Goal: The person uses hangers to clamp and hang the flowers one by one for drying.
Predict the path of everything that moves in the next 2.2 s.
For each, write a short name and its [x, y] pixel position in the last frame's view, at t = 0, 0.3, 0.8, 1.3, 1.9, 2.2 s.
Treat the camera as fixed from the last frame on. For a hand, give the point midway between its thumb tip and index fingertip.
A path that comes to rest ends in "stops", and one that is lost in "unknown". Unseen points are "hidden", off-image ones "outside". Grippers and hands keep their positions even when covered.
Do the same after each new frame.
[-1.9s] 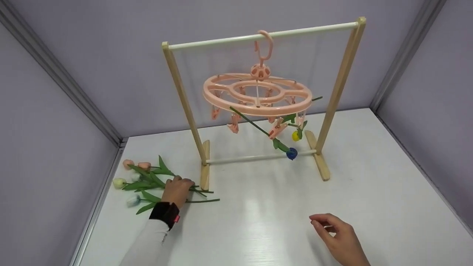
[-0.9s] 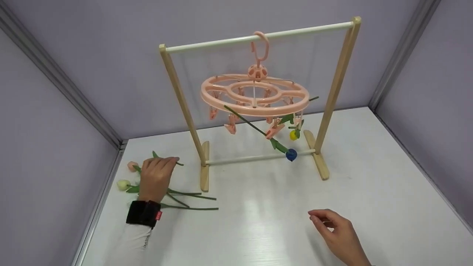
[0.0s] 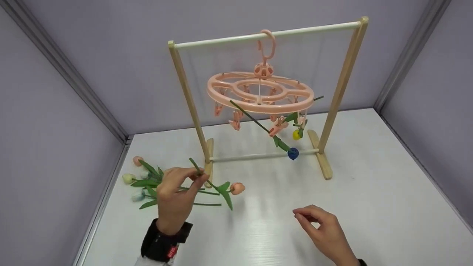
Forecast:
pink tulip: [214, 186] [235, 193] [255, 192] [260, 187] [271, 183] [272, 181]
left hand: [208, 173] [231, 180] [248, 175] [247, 165] [229, 114] [241, 118]
right hand: [294, 212] [274, 208] [257, 196] [262, 190] [272, 187] [273, 187]

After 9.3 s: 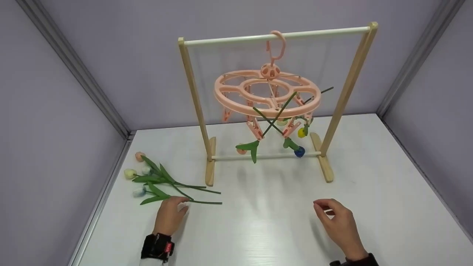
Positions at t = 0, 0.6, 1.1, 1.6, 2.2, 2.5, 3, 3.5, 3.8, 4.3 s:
light blue tulip: [171, 197] [173, 198] [176, 198] [171, 194] [208, 191] [235, 198] [259, 201] [263, 199] [266, 198] [269, 196]
left hand: [191, 202] [195, 198] [199, 196] [194, 189] [207, 177] [230, 181] [256, 185] [248, 169] [219, 122] [226, 104]
right hand: [313, 201] [313, 205] [299, 208] [284, 209] [277, 205] [265, 205] [256, 205] [261, 202] [264, 202] [267, 201]

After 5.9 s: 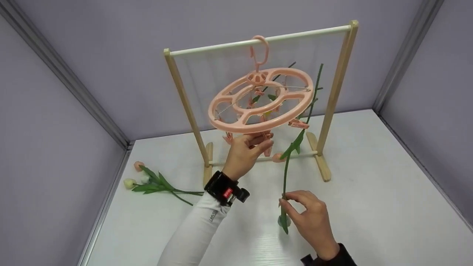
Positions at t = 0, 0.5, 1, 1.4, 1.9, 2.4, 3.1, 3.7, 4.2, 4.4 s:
light blue tulip: [284, 195] [285, 178] [280, 159] [280, 156] [280, 154] [278, 154] [275, 153] [264, 149] stops
left hand: [272, 137] [266, 140] [262, 144] [261, 145] [260, 145] [260, 145] [259, 142] [255, 138] [251, 135] [248, 134]
right hand: [281, 197] [282, 180] [277, 162] [277, 158] [276, 158] [274, 158] [273, 160] [283, 171] [288, 173] [290, 174]

